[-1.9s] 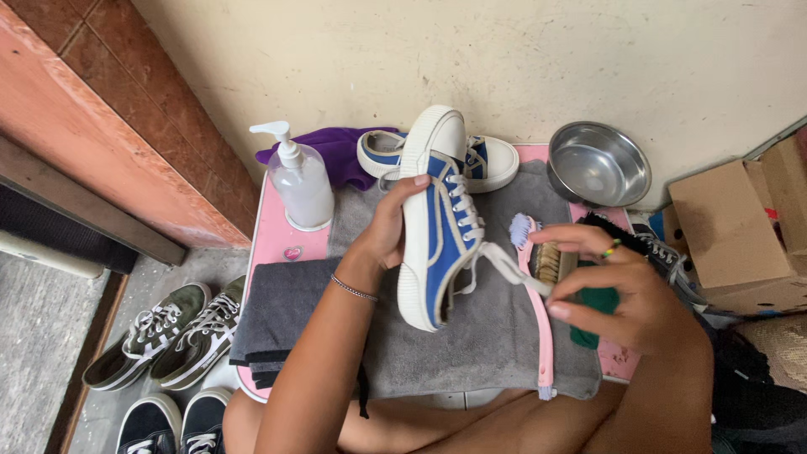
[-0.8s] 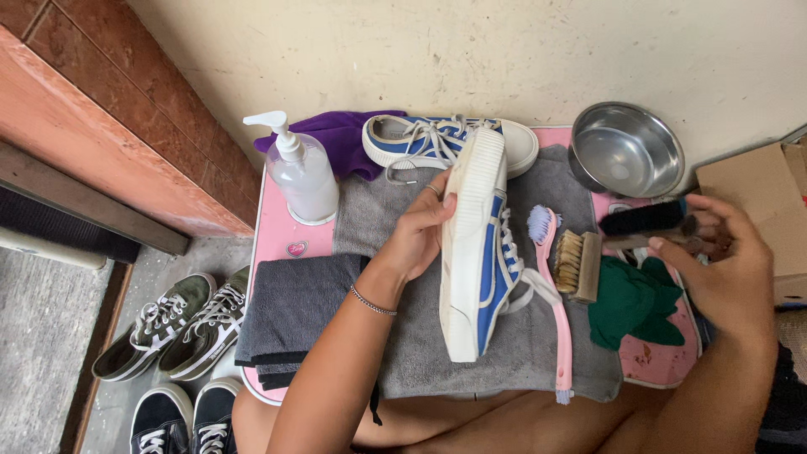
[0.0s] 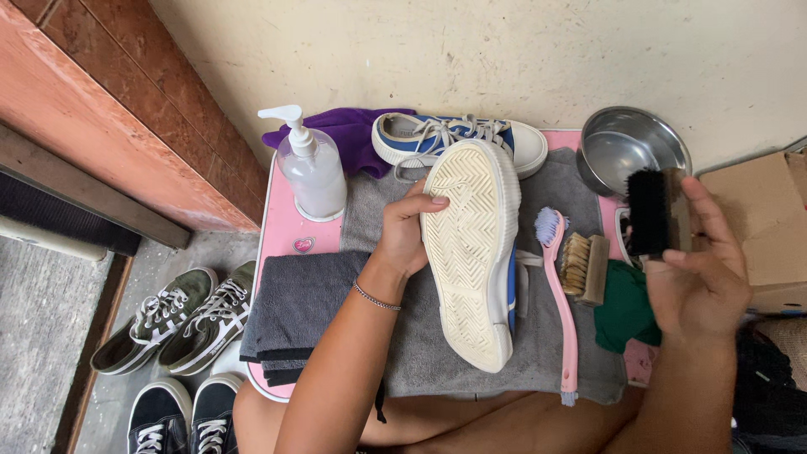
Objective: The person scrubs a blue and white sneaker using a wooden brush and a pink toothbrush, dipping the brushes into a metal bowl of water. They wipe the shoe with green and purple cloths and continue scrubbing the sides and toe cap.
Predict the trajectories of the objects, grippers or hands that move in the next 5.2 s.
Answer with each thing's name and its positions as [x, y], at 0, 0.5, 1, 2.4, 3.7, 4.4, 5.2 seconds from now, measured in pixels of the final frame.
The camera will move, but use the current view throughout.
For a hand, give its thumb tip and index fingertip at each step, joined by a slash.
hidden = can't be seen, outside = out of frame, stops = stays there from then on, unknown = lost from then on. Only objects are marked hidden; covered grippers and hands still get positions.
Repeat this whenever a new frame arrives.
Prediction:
blue and white sneaker: [473, 252] [473, 256] [467, 264] [477, 292] [465, 302] stops
wooden brush with black bristles: [658, 212] [642, 215] [639, 132] [647, 144] [484, 238] [485, 264] [485, 268]
left hand: [441, 206]/[461, 180] [437, 176]/[460, 159] [431, 167]/[463, 154] [485, 195]/[508, 185] [480, 181]/[506, 186] stops
right hand: [678, 258]/[687, 182] [629, 253]/[675, 194] [609, 136]/[653, 123] [620, 146]/[665, 126] [463, 282]/[477, 200] [459, 302]/[471, 239] [463, 311]/[473, 242]

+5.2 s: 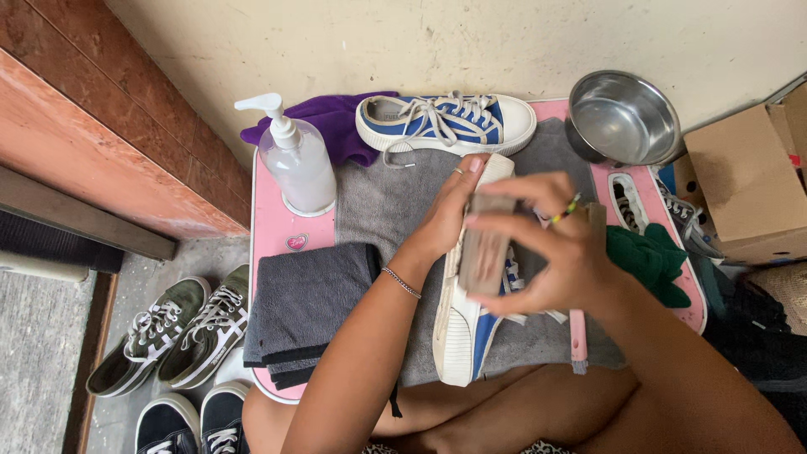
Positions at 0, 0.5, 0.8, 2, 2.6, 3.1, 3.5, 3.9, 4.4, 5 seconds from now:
blue and white sneaker: [469, 277] [472, 274] [480, 266] [456, 209] [460, 215] [473, 227] [475, 245] [481, 241] [471, 252] [467, 250]
wooden brush with black bristles: [487, 245] [502, 224] [484, 252] [494, 288] [509, 272] [486, 223] [479, 205] [504, 129] [477, 190] [501, 169]
left hand: [473, 161]/[497, 159] [479, 168]/[492, 169] [481, 169]/[489, 162] [418, 145]/[416, 129] [420, 143]/[417, 128] [436, 148]/[447, 122] [446, 157]/[483, 126] [455, 150]/[490, 134] [451, 150]/[490, 129] [461, 186]/[483, 188]
right hand: [467, 291]/[471, 220] [475, 265]/[505, 192] [458, 295]/[473, 228] [492, 335]/[474, 273] [497, 321]/[494, 248] [481, 270]/[476, 200] [473, 253]/[477, 176] [480, 172]/[503, 103] [463, 230]/[479, 149] [487, 194]/[517, 122]

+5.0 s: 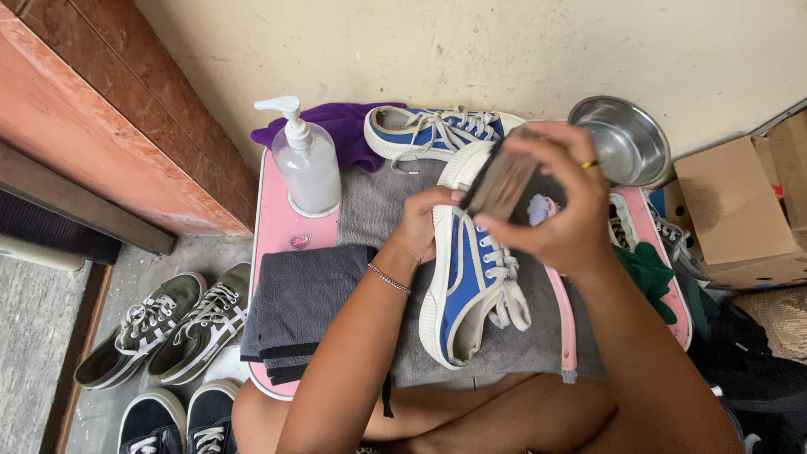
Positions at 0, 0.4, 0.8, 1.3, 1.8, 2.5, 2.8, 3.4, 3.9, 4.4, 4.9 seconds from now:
blue and white sneaker: [464, 259] [469, 255] [461, 254] [464, 265] [461, 258] [463, 254] [457, 252] [451, 242] [450, 243] [449, 247] [460, 240]
wooden brush with black bristles: [501, 180] [555, 154] [518, 228] [533, 200] [534, 239] [530, 187] [523, 204] [506, 216] [505, 216] [503, 188] [495, 329]
left hand: [460, 196]/[482, 200] [458, 202]/[477, 179] [459, 194]/[469, 159] [475, 192]/[489, 167] [451, 176]/[461, 157] [449, 165]/[466, 152] [445, 166]/[453, 148] [419, 158]/[427, 137] [415, 157]/[424, 140] [429, 156]/[454, 146] [421, 156]/[425, 139]
right hand: [487, 204]/[517, 137] [534, 177]/[580, 125] [495, 269]/[523, 202] [517, 244]/[537, 162] [529, 287]/[543, 199] [516, 229]/[548, 150] [515, 248]/[541, 173] [493, 259]/[517, 180] [482, 258]/[511, 184] [486, 231]/[507, 152] [487, 375]/[485, 309]

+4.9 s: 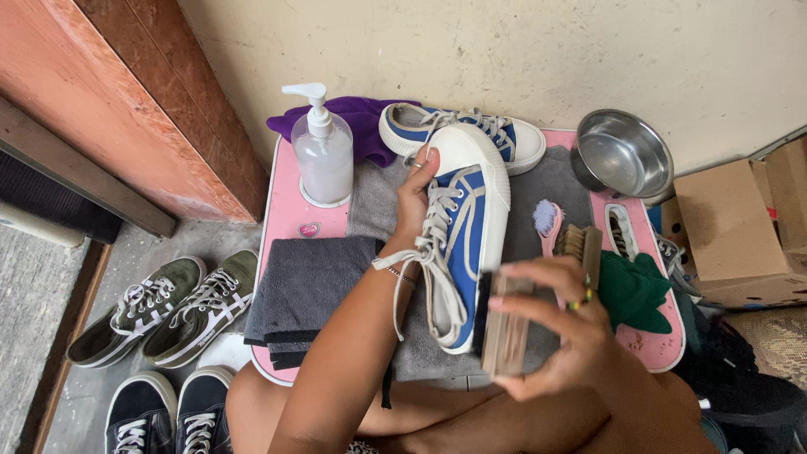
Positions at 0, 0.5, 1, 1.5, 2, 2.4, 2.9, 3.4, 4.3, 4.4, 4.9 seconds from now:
blue and white sneaker: [467, 237] [462, 250] [463, 236] [467, 229] [462, 220] [466, 227] [448, 213] [466, 247] [464, 201] [466, 188] [469, 176]
wooden brush with black bristles: [503, 323] [528, 161] [506, 329] [522, 251] [512, 260] [529, 231] [498, 314] [546, 160] [568, 275] [574, 256] [560, 252]
left hand: [434, 152]/[438, 136] [456, 161]/[473, 143] [433, 151]/[434, 144] [437, 143]/[464, 137] [434, 143]/[464, 147] [443, 145]/[470, 148] [410, 139]/[444, 136] [452, 160]/[479, 156] [402, 143]/[439, 135] [413, 147]/[440, 142] [445, 158]/[484, 153]
right hand: [493, 368]/[495, 302] [519, 190]/[533, 122] [498, 374]/[506, 307] [495, 286]/[529, 234] [502, 313]/[518, 247] [514, 275]/[535, 214] [492, 354]/[495, 300] [532, 196]/[555, 124] [535, 312]/[589, 260] [553, 295]/[604, 233] [549, 278]/[579, 239]

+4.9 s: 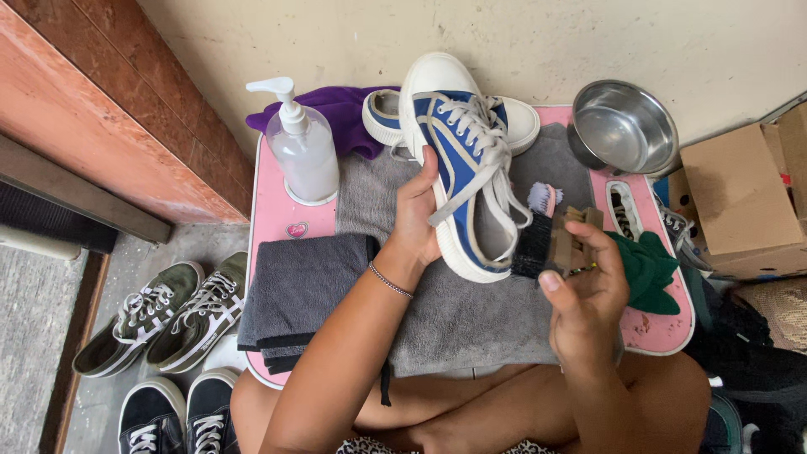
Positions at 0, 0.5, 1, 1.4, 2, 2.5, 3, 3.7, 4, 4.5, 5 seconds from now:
blue and white sneaker: [459, 166] [461, 168] [461, 161] [453, 159] [456, 158] [454, 167] [453, 168] [439, 167] [485, 195] [494, 210] [494, 212]
wooden brush with black bristles: [556, 242] [544, 286] [557, 255] [533, 245] [536, 246] [604, 234] [587, 248] [501, 299] [530, 297] [558, 234] [602, 158]
left hand: [432, 148]/[473, 141] [471, 179]/[465, 142] [495, 184]/[482, 151] [491, 182]/[475, 149] [498, 183]/[484, 149] [492, 178]/[467, 134] [469, 173]/[453, 136] [424, 169]/[476, 134] [456, 194]/[486, 199] [458, 215]/[496, 210] [462, 217]/[522, 221]
right hand: [544, 271]/[575, 228] [503, 305]/[579, 288] [518, 261]/[592, 243] [494, 256]/[563, 234] [497, 260]/[565, 230] [573, 248]/[644, 219] [556, 287]/[619, 225] [491, 328]/[507, 290] [517, 349]/[541, 279] [544, 276]/[573, 210] [579, 203]/[625, 127]

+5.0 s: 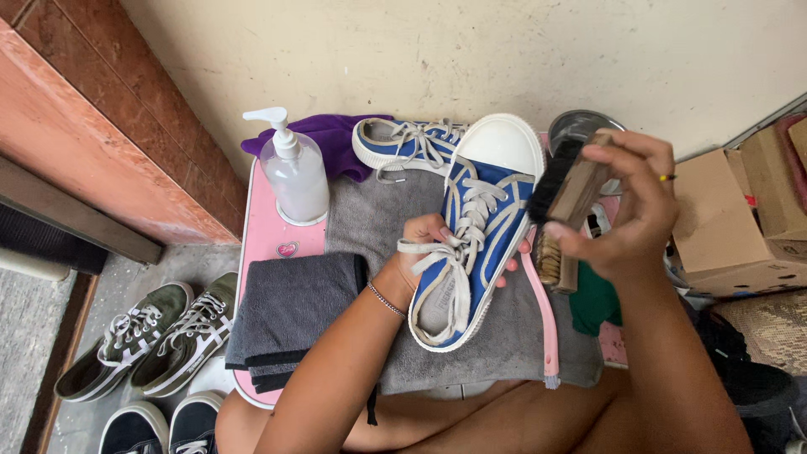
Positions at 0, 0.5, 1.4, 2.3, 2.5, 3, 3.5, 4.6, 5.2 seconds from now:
blue and white sneaker: [477, 231] [466, 219] [453, 204] [458, 234] [452, 216] [458, 208] [477, 239] [450, 229] [443, 221]
wooden brush with black bristles: [570, 180] [516, 272] [490, 287] stops
green cloth: [593, 298] [593, 298] [601, 290] [424, 131] [409, 185] [445, 296] [465, 142] [554, 209] [468, 323]
left hand: [446, 236]/[503, 239] [415, 183]/[474, 189] [421, 173]/[458, 166] [421, 177]/[430, 149] [410, 171]/[426, 144] [426, 188]/[429, 140] [465, 230]/[473, 143] [426, 169]/[466, 166] [419, 174]/[410, 148]
right hand: [550, 221]/[588, 153] [495, 327]/[513, 243] [591, 303]/[609, 269] [431, 153]/[440, 107] [408, 231]/[421, 200] [444, 350]/[448, 312] [516, 152]/[499, 102] [584, 192]/[575, 150] [492, 331]/[475, 316]

